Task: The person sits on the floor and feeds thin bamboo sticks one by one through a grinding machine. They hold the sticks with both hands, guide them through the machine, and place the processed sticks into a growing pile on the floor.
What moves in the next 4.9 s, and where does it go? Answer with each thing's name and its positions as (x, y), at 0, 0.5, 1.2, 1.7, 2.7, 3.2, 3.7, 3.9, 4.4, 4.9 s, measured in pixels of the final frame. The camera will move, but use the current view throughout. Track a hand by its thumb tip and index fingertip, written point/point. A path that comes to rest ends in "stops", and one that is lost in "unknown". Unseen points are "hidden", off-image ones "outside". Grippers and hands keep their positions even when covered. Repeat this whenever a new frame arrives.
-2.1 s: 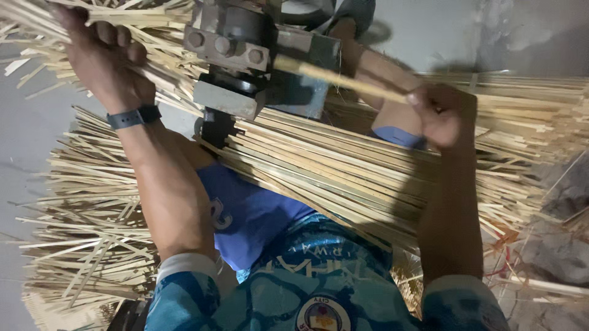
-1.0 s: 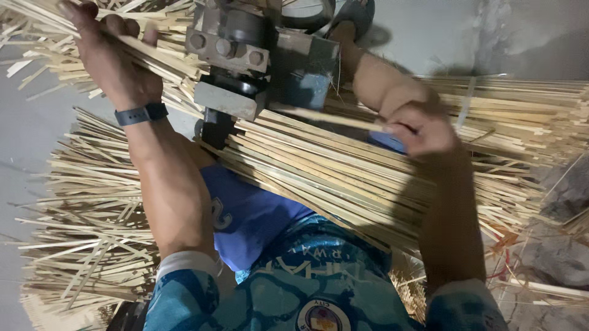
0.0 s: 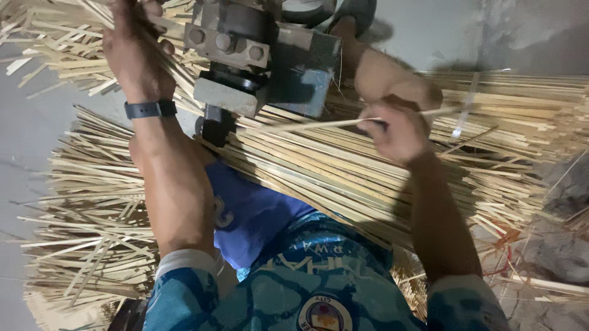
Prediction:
bunch of bamboo sticks: (140, 39) (145, 41) (125, 40) (141, 46) (134, 42) (142, 34) (128, 36) (106, 36) (134, 36) (107, 39)
thin bamboo stick: (354, 121) (363, 83) hidden hidden hidden hidden hidden hidden hidden hidden
thin bamboo stick: hidden hidden (381, 103) (344, 77) hidden hidden hidden hidden hidden hidden
thin bamboo stick: hidden hidden hidden hidden (378, 85) (360, 84) (101, 6) hidden hidden hidden
thin bamboo stick: hidden hidden hidden hidden hidden hidden (372, 117) (377, 99) (279, 61) hidden
left hand: outside/(135, 0) outside/(125, 3) outside/(111, 4) outside/(140, 10) outside/(126, 9) outside outside outside/(96, 4) outside/(127, 5) outside
right hand: (364, 123)/(364, 121) (366, 97)/(366, 87) (397, 104)/(398, 105) (362, 106)/(373, 89) (391, 95)/(394, 89) (354, 95)/(357, 79) (382, 116)/(382, 117) (413, 97)/(415, 104) (361, 109)/(372, 106) (406, 99)/(408, 102)

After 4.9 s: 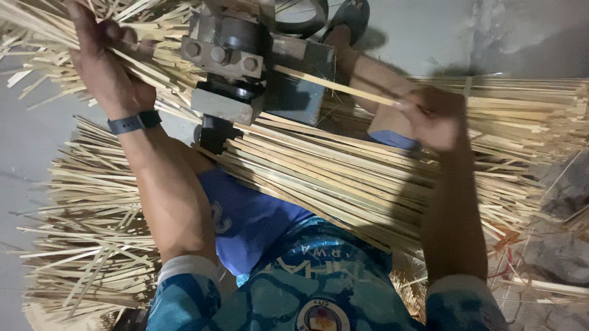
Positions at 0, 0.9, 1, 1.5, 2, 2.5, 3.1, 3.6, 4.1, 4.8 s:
bunch of bamboo sticks: (106, 52) (114, 50) (110, 49) (125, 52) (131, 54) (122, 55) (128, 53) (122, 49) (42, 39) (98, 50)
thin bamboo stick: (379, 99) (118, 31) hidden hidden hidden hidden hidden hidden hidden hidden
thin bamboo stick: hidden (368, 136) (371, 130) (375, 99) (341, 85) (113, 30) hidden hidden hidden hidden
thin bamboo stick: hidden hidden hidden hidden hidden (386, 110) (280, 69) (117, 24) hidden hidden
thin bamboo stick: hidden hidden hidden hidden hidden hidden hidden (386, 95) (357, 89) hidden
left hand: (74, 10)/(97, 14) (82, 11)/(108, 23) (72, 14)/(100, 25) (127, 17)/(128, 15) (136, 17)/(141, 19) (94, 16)/(115, 17) (131, 10)/(140, 13) (108, 5)/(123, 8) outside (69, 1)/(87, 9)
right hand: (401, 104)/(402, 107) (364, 133)/(363, 131) (373, 128)/(371, 130) (394, 104)/(395, 103) (357, 104)/(368, 86) (399, 114)/(398, 113) (355, 122)/(361, 115) (418, 98)/(417, 104) (364, 102)/(371, 86) (396, 103)/(399, 111)

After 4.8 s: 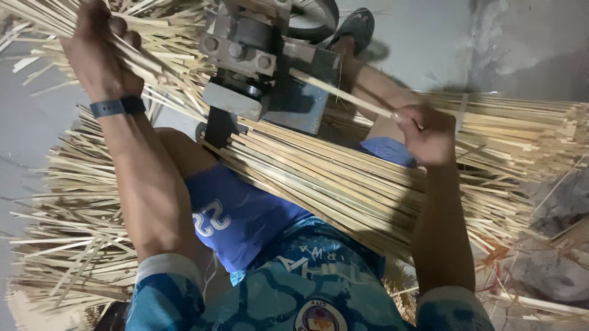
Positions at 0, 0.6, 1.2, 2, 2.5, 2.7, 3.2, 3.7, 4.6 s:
bunch of bamboo sticks: (110, 41) (153, 45) (135, 40) (154, 47) (137, 43) (133, 43) (148, 43) (145, 47) (129, 46)
thin bamboo stick: (387, 113) (194, 42) hidden hidden hidden hidden hidden hidden hidden
thin bamboo stick: hidden hidden (371, 141) (295, 73) hidden hidden hidden hidden hidden
thin bamboo stick: hidden hidden hidden hidden (359, 96) (344, 90) hidden hidden hidden
thin bamboo stick: hidden hidden hidden hidden hidden hidden (372, 128) (342, 91) hidden
left hand: outside/(103, 2) (151, 9)/(162, 11) (97, 5)/(123, 18) (154, 10)/(166, 16) (108, 5)/(133, 12) (100, 2)/(129, 14) (125, 5)/(144, 12) (146, 14)/(154, 14) (90, 1)/(112, 11)
right hand: (395, 114)/(397, 122) (344, 150)/(348, 148) (368, 140)/(371, 137) (362, 120)/(369, 104) (370, 103)/(373, 100) (356, 100)/(358, 88) (377, 133)/(381, 127) (357, 109)/(371, 94) (384, 128)/(382, 123)

